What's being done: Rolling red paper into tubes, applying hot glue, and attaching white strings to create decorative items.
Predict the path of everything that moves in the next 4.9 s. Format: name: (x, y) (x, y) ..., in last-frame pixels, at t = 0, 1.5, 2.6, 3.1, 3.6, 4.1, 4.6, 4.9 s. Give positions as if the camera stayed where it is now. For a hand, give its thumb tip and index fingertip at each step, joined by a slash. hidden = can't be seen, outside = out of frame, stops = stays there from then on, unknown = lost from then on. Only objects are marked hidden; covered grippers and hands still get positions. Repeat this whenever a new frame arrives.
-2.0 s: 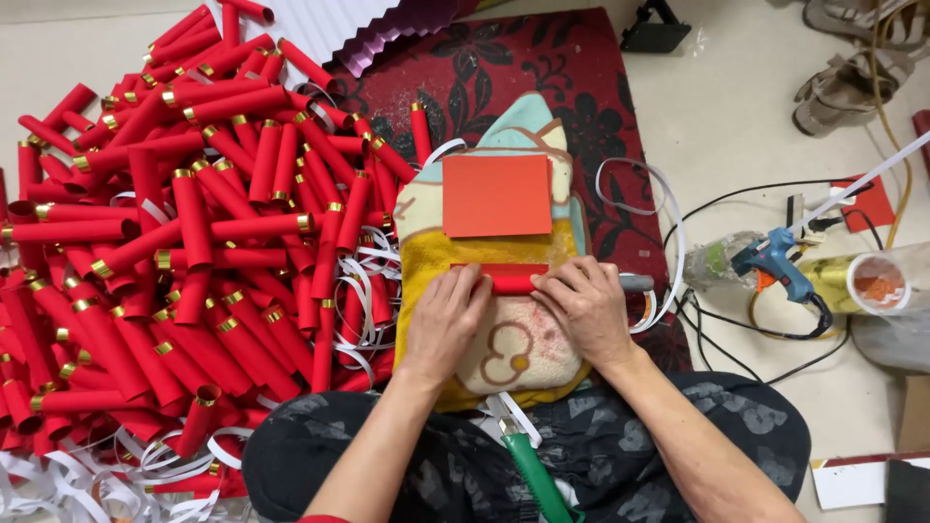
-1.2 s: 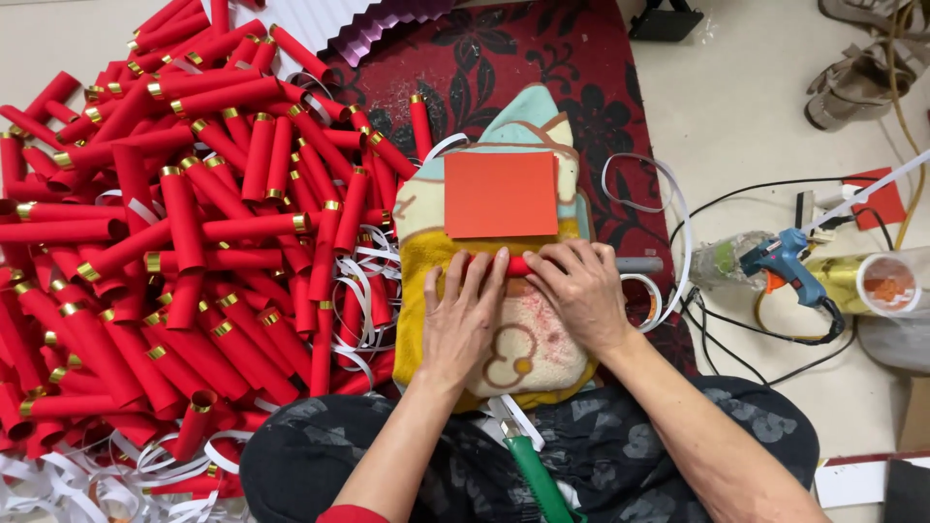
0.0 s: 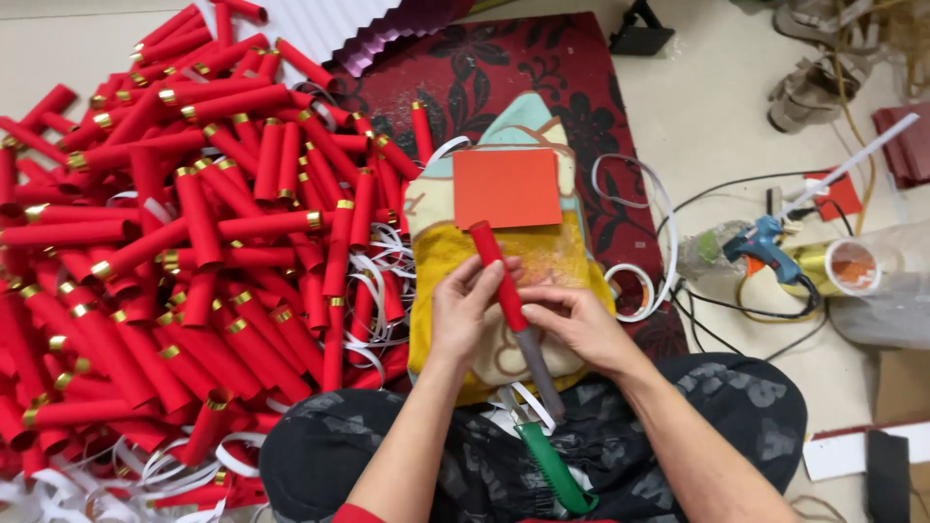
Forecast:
red paper tube: (498, 276) (496, 273) (502, 293) (501, 291) (503, 282) (491, 285) (480, 297) (491, 322)
grey rolling rod: (529, 349) (492, 334) (482, 359) (483, 353) (477, 355) (468, 357) (466, 358) (485, 380)
gold tape strip with white backing: (639, 189) (629, 157) (581, 307) (579, 297) (569, 286) (540, 276) (536, 279) (544, 273)
left hand: (500, 267)/(500, 249) (497, 250)/(509, 254) (510, 286)/(526, 260) (510, 287)/(524, 259) (505, 277)/(519, 239) (499, 279)/(512, 238) (482, 265)/(503, 241) (483, 277)/(503, 262)
right hand: (521, 311)/(507, 292) (631, 155)/(629, 151) (555, 298)/(548, 291) (551, 289)/(548, 283) (553, 281)/(544, 275) (528, 276)/(523, 275) (530, 287)/(540, 283) (570, 277)/(574, 274)

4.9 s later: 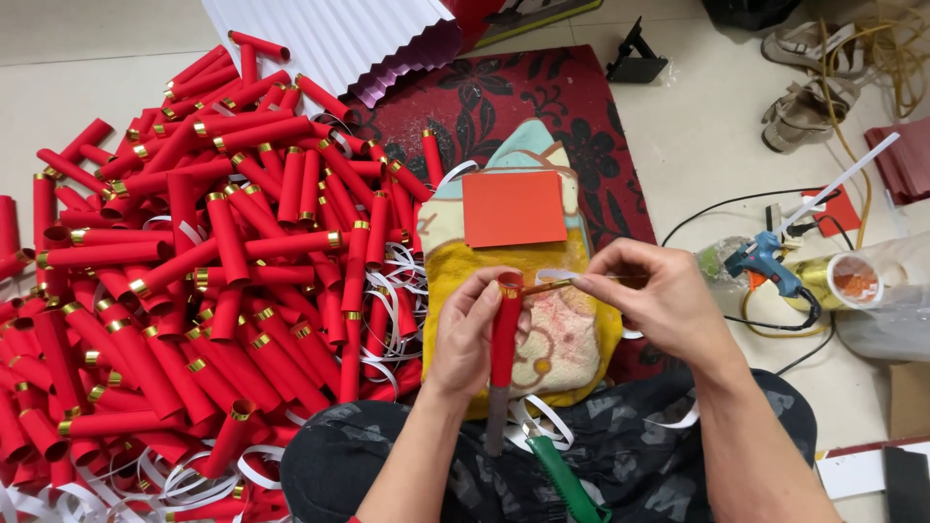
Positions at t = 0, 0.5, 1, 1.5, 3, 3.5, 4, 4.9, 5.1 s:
red paper tube: (504, 331) (502, 332) (505, 329) (506, 333) (510, 340) (510, 344) (504, 334) (317, 301) (299, 297)
grey rolling rod: (500, 386) (502, 393) (506, 378) (514, 385) (547, 373) (543, 375) (538, 372) (460, 393) (502, 394)
green utility knife: (561, 474) (561, 474) (561, 474) (561, 474) (550, 468) (547, 367) (579, 367) (565, 477) (565, 477)
gold tape strip with white backing: (555, 282) (544, 281) (534, 279) (543, 277) (550, 258) (550, 259) (551, 231) (591, 295) (591, 295)
left hand: (496, 288)/(515, 274) (510, 302)/(511, 277) (515, 299)/(508, 274) (496, 297)/(507, 276) (494, 321)/(514, 295) (489, 333)/(512, 297) (485, 308)/(486, 233) (303, 261)/(282, 235) (199, 259)/(98, 285)
right hand: (579, 287)/(583, 284) (554, 282)/(561, 280) (534, 288)/(543, 285) (564, 280)/(568, 272) (541, 484)/(531, 434) (544, 374)/(528, 326) (576, 375)/(563, 333) (503, 444)/(500, 433) (519, 425)/(524, 419)

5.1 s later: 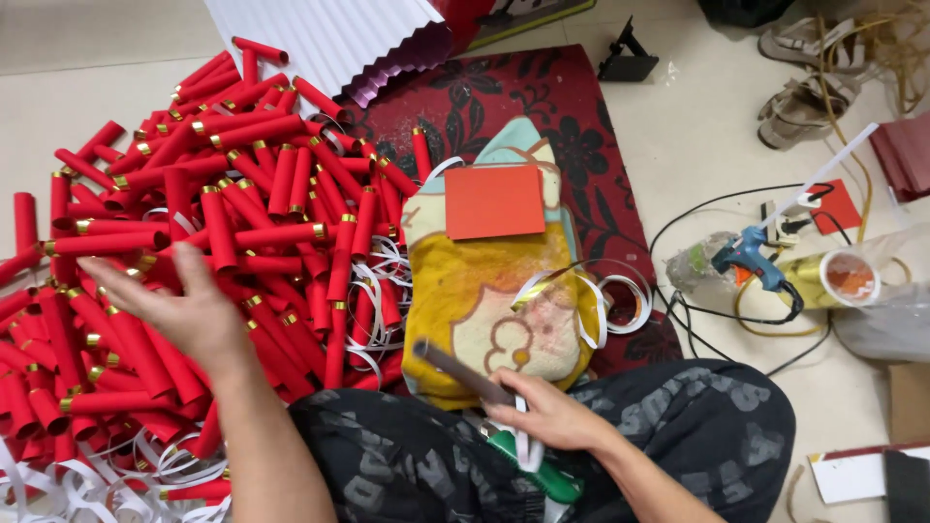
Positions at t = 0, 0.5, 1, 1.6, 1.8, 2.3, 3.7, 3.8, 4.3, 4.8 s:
red paper tube: (279, 283) (231, 275) stops
red paper sheet / tube: hidden (496, 202) (496, 200) (508, 293) (506, 294) (505, 286) (499, 280) (500, 282) (499, 281) (489, 282)
grey rolling rod: (472, 379) (708, 225) (648, 240) (553, 287) (538, 313) (560, 297) (557, 280) (559, 280) (559, 278) (553, 274)
blue hot glue gun: (747, 256) (747, 256) (747, 256) (747, 256) (747, 256) (747, 256) (747, 256) (747, 256) (789, 227) (517, 278)
gold tape strip with white backing: (561, 282) (623, 252) (608, 205) stops
left hand: (179, 243)/(83, 264) (498, 245)/(499, 217) (483, 232)/(482, 234) (510, 327)/(503, 334) (506, 324)/(500, 331) (504, 297)/(504, 293) (526, 324)/(518, 283) (526, 322)/(518, 280) (519, 323)/(509, 281) (513, 322)/(500, 286)
right hand: (487, 409)/(494, 404) (666, 239)/(666, 223) (651, 252)/(631, 232) (578, 304)/(573, 280) (567, 316)/(557, 302) (565, 293)/(566, 289) (594, 256)/(599, 238) (706, 228)/(725, 215) (785, 249)/(800, 230) (527, 294)/(520, 266)

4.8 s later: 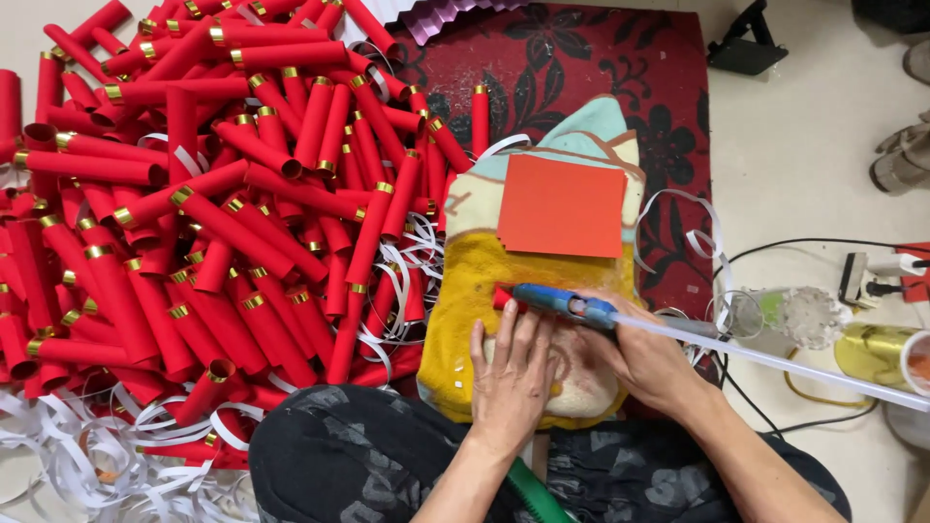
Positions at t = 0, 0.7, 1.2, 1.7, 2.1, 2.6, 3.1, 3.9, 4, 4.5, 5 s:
red paper sheet / tube: (538, 302) (554, 305) (556, 302) (556, 298) (601, 314) (583, 333) (533, 276) (609, 370) (591, 351) (580, 330) (557, 326)
grey rolling rod: (618, 312) (630, 317) (632, 315) (633, 313) (670, 342) (616, 404) (523, 354) (536, 434) (512, 418) (505, 405) (512, 409)
blue hot glue gun: (574, 308) (665, 333) (897, 336) (849, 334) stops
gold tape strip with white backing: (683, 222) (683, 222) (683, 222) (683, 222) (683, 222) (683, 222) (686, 222) (667, 395) (663, 381) (621, 372) (614, 355)
left hand: (555, 355)/(551, 313) (559, 359)/(558, 309) (570, 349)/(563, 295) (575, 340)/(568, 289) (579, 344)/(534, 281) (596, 343)/(602, 309) (538, 263)/(552, 264) (616, 381)/(633, 376) (599, 360)/(612, 354) (594, 345)/(602, 317) (572, 337)/(590, 308)
right hand: (583, 331)/(579, 292) (670, 360)/(676, 321) (886, 364)/(894, 382) (593, 320)/(588, 296) (634, 341)/(625, 315) (616, 378)/(601, 352) (728, 252)/(716, 254) (681, 406)/(662, 395) (715, 403)/(692, 386) (628, 402)/(611, 391) (620, 378)/(615, 365)

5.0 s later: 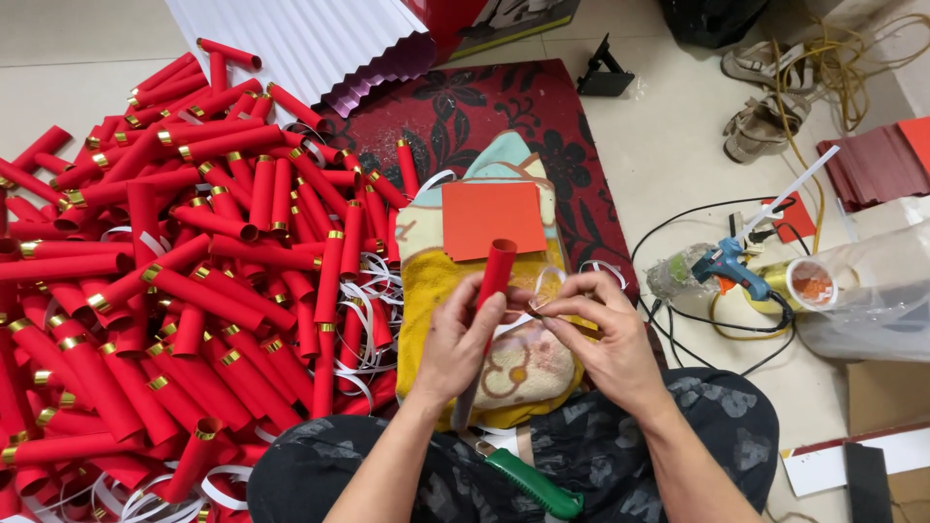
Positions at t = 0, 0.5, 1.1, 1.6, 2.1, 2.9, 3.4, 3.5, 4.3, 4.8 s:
red paper sheet / tube: (491, 292) (496, 295) (488, 300) (489, 292) (463, 313) (484, 340) (489, 340) (488, 342) (511, 310) (499, 328)
grey rolling rod: (472, 366) (477, 364) (472, 366) (467, 362) (458, 364) (478, 386) (487, 390) (487, 392) (548, 352) (540, 366)
gold tape strip with white backing: (541, 305) (550, 302) (535, 281) (520, 280) (515, 293) (530, 291) (519, 283) (518, 285) (509, 246) (498, 263)
left hand: (503, 295)/(514, 273) (507, 301)/(517, 277) (497, 292)/(503, 251) (494, 288)/(506, 254) (458, 283)/(483, 265) (475, 306)/(498, 285) (498, 326)/(500, 285) (494, 318)/(496, 291) (483, 273)/(479, 264) (476, 298)/(491, 287)
right hand: (547, 318)/(539, 308) (545, 307)/(539, 293) (539, 284)/(527, 273) (525, 283)/(513, 278) (530, 315)/(549, 310) (543, 297)/(559, 299) (517, 294)/(527, 296) (515, 300)/(522, 299) (527, 249)/(535, 243) (498, 257)/(497, 239)

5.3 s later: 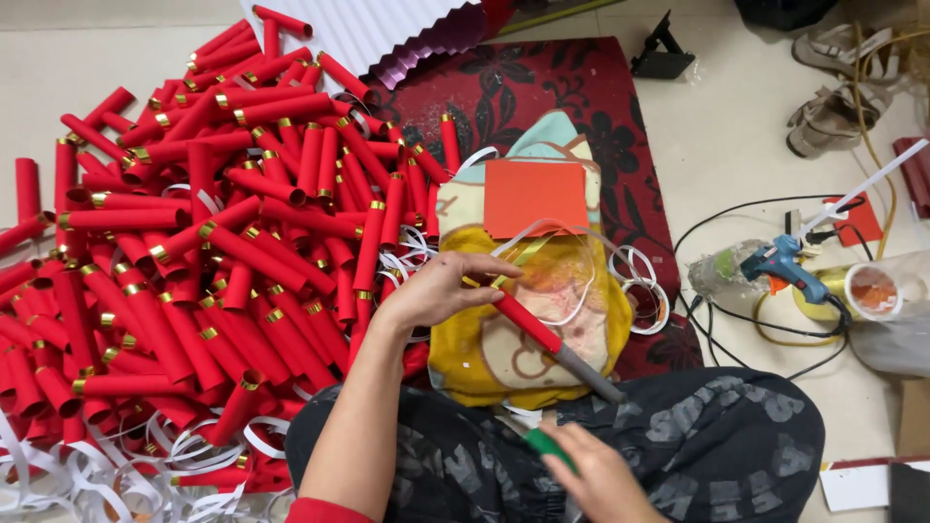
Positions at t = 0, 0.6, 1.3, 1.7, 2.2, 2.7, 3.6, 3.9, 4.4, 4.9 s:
red paper sheet / tube: (525, 320) (523, 322) (478, 302) (331, 276) (308, 222) stops
red paper sheet: hidden hidden hidden hidden (541, 200) (548, 198) (545, 288) stops
grey rolling rod: (565, 356) (564, 358) (508, 359) (515, 435) (716, 365) (709, 321) (597, 312) (598, 302) (604, 306) (597, 292)
green utility knife: (552, 449) (553, 322) (565, 410) (572, 455) stops
gold tape strip with white backing: (541, 235) (543, 236) (657, 277) stops
left hand: (503, 295)/(523, 276) (504, 303)/(529, 275) (457, 236)/(420, 187) (315, 229)/(324, 242) (537, 249)/(534, 226) (524, 234)/(534, 225) (545, 312)/(542, 308) (536, 297)/(538, 288) (519, 309)/(519, 296) (523, 306)/(515, 296)
right hand: (547, 458)/(537, 422) (556, 339)/(541, 297) (528, 420)/(540, 364) (545, 478)/(510, 458) (725, 382)/(686, 360) (698, 371)/(674, 333) (623, 315)/(613, 300) (620, 296)/(619, 291) (560, 315)/(557, 296) (561, 300)/(557, 286)

